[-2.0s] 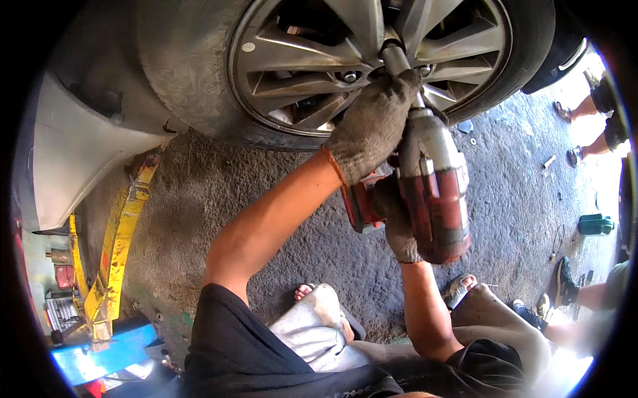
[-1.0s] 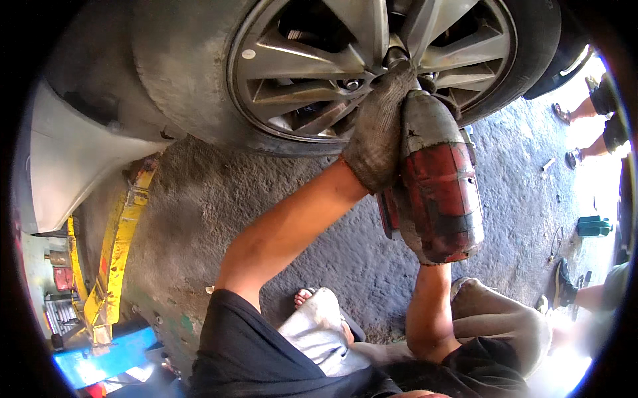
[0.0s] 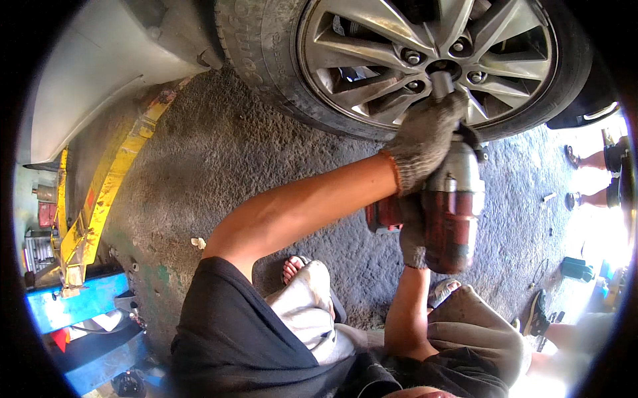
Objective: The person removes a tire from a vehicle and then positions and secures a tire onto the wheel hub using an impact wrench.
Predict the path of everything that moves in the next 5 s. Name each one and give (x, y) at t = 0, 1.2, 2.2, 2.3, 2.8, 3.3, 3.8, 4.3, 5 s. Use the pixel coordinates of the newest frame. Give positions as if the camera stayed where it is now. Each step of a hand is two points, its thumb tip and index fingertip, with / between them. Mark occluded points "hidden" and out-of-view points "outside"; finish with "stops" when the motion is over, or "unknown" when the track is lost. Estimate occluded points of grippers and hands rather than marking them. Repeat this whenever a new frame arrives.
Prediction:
red and silver cordless impact wrench: (451, 197) (412, 175) (422, 212) (444, 211) (475, 163) (478, 163) (476, 162) (432, 195) (418, 170)
left hand: (460, 99)/(462, 117) (432, 90)/(437, 105) (463, 132)/(454, 161) (473, 130)/(469, 150) (487, 77)/(482, 83) (484, 62)/(494, 78) (483, 63)/(494, 86) (438, 110)/(444, 120) (427, 101)/(432, 110)
right hand: (418, 204)/(438, 186) (412, 181)/(410, 167) (398, 194)/(419, 175) (406, 200)/(425, 184) (448, 179)/(449, 160) (461, 183)/(455, 165) (421, 167)/(435, 149) (394, 208)/(406, 189) (408, 176)/(413, 163)

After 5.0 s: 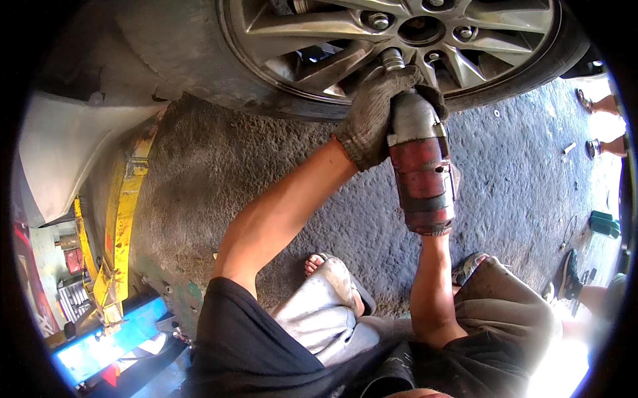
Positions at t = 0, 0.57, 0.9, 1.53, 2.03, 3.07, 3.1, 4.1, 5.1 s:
red and silver cordless impact wrench: (419, 154) (414, 149) (448, 186) (482, 142) (485, 134) (420, 173) (421, 168) (412, 149) (490, 125)
left hand: (411, 72)/(421, 81) (410, 64)/(419, 78) (443, 102)/(443, 101) (483, 30)/(476, 33) (467, 7)/(480, 26) (414, 74)/(425, 93) (410, 71)/(422, 91) (411, 53)/(413, 65) (464, 11)/(489, 36)
right hand: (409, 161)/(413, 145) (401, 158)/(406, 132) (401, 175)/(427, 134) (472, 171)/(467, 133) (487, 170)/(473, 136) (387, 180)/(401, 155) (385, 178)/(399, 152) (409, 150)/(407, 140) (445, 149)/(455, 121)

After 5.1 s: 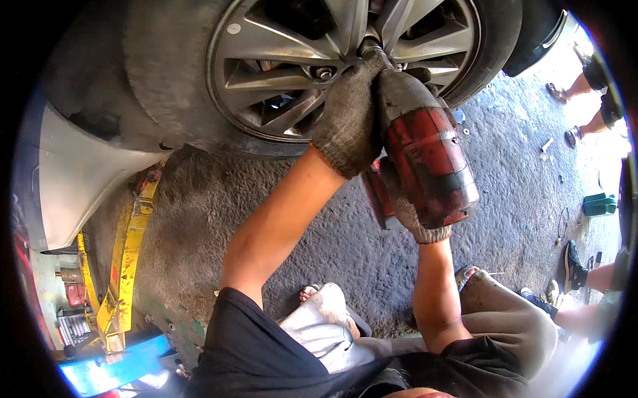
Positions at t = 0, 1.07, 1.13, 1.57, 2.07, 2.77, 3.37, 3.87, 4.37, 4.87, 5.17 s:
red and silver cordless impact wrench: (422, 141) (432, 205) (438, 211) (436, 172) (444, 159) (441, 157) (449, 160) (414, 180) (418, 174) (414, 174) (409, 172)
left hand: (377, 53)/(403, 66) (412, 83)/(436, 111) (424, 102)/(442, 127) (409, 86)/(421, 103) (417, 88)/(425, 92) (416, 74)/(417, 77) (420, 82)/(425, 96) (390, 107)/(403, 116) (394, 107)/(399, 116) (393, 100)/(396, 104) (389, 95)/(397, 101)
right hand: (392, 171)/(398, 146) (416, 206)/(420, 182) (410, 215)/(420, 189) (391, 196)/(400, 172) (403, 185)/(416, 154) (397, 176)/(414, 142) (415, 189)/(432, 158) (385, 201)/(400, 174) (384, 187)/(398, 161) (397, 157)/(405, 133) (404, 187)/(406, 162)

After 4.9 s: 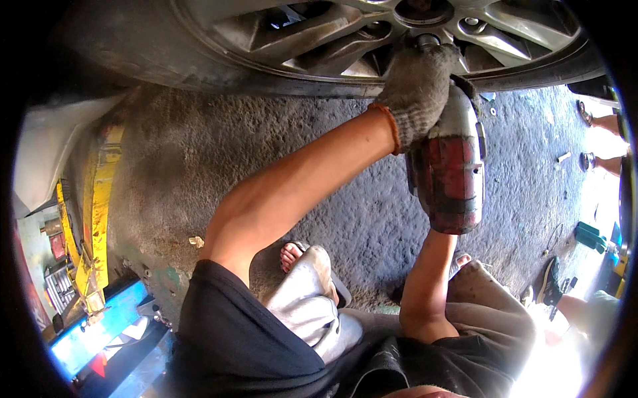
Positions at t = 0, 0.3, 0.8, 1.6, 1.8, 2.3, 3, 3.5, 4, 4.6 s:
red and silver cordless impact wrench: (452, 154) (447, 151) (448, 161) (422, 158) (441, 164) (433, 143) (454, 134) (461, 127) (449, 128) (447, 126)
left hand: (455, 60)/(454, 65) (455, 53)/(460, 63) (457, 61)/(458, 73) (405, 14)/(435, 34) (411, 13)/(439, 34) (449, 47)/(450, 42) (369, 127)/(383, 137) (378, 128)/(399, 134) (401, 131)/(415, 139) (388, 135)/(393, 135)
right hand: (435, 127)/(449, 100) (432, 163)/(440, 133) (416, 161)/(433, 129) (444, 186)/(424, 152) (446, 194)/(421, 165) (413, 166)/(415, 130) (387, 139)/(394, 135) (388, 140)/(389, 133) (413, 153)/(424, 128) (383, 146)/(394, 133)

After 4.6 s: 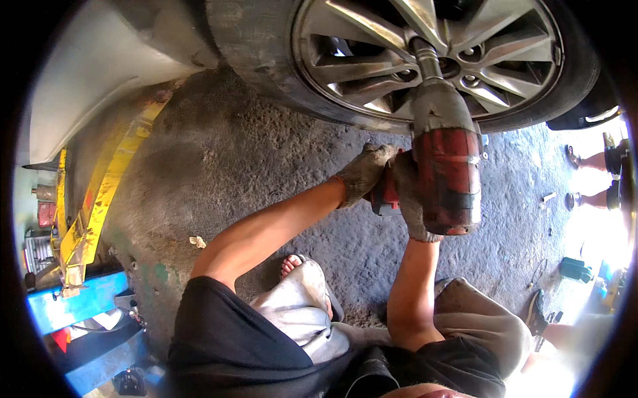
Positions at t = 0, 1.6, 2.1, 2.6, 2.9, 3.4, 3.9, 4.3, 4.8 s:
red and silver cordless impact wrench: (445, 152) (436, 190) (464, 183) (465, 170) (455, 175) (449, 177) (461, 171) (443, 192) (422, 174)
left hand: (399, 158)/(402, 160) (465, 87)/(475, 118) (473, 105)/(478, 121) (460, 104)/(470, 115) (438, 165)/(434, 158) (423, 171)/(425, 172) (455, 92)/(465, 102) (442, 108)/(452, 125) (414, 94)/(429, 102)
right hand: (398, 161)/(406, 153) (419, 196)/(411, 172) (424, 177)/(437, 162) (463, 172)/(463, 161) (452, 192)/(455, 177) (444, 189)/(451, 172) (436, 175)/(451, 158) (422, 191)/(431, 171) (402, 187)/(406, 171)

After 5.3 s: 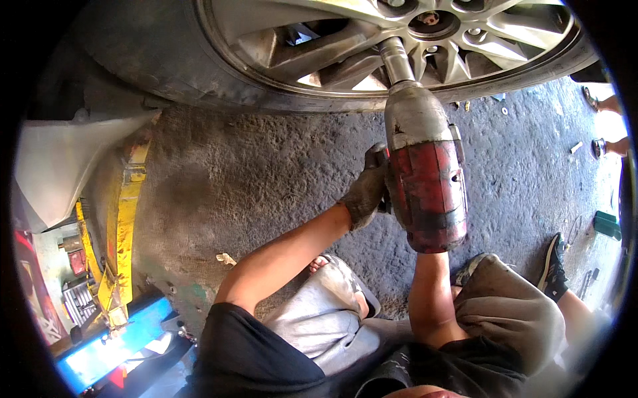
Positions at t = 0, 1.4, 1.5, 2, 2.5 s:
red and silver cordless impact wrench: (423, 161) (423, 157) (410, 154) (409, 207) (226, 307)
left hand: (394, 157)/(399, 152) (381, 160)/(375, 152) (371, 139)/(372, 129) (412, 151)/(396, 131) (236, 310)/(199, 297)
right hand: (409, 173)/(409, 159) (390, 165)/(398, 142) (396, 155)/(397, 126) (381, 203)/(386, 177) (296, 216)/(275, 201)

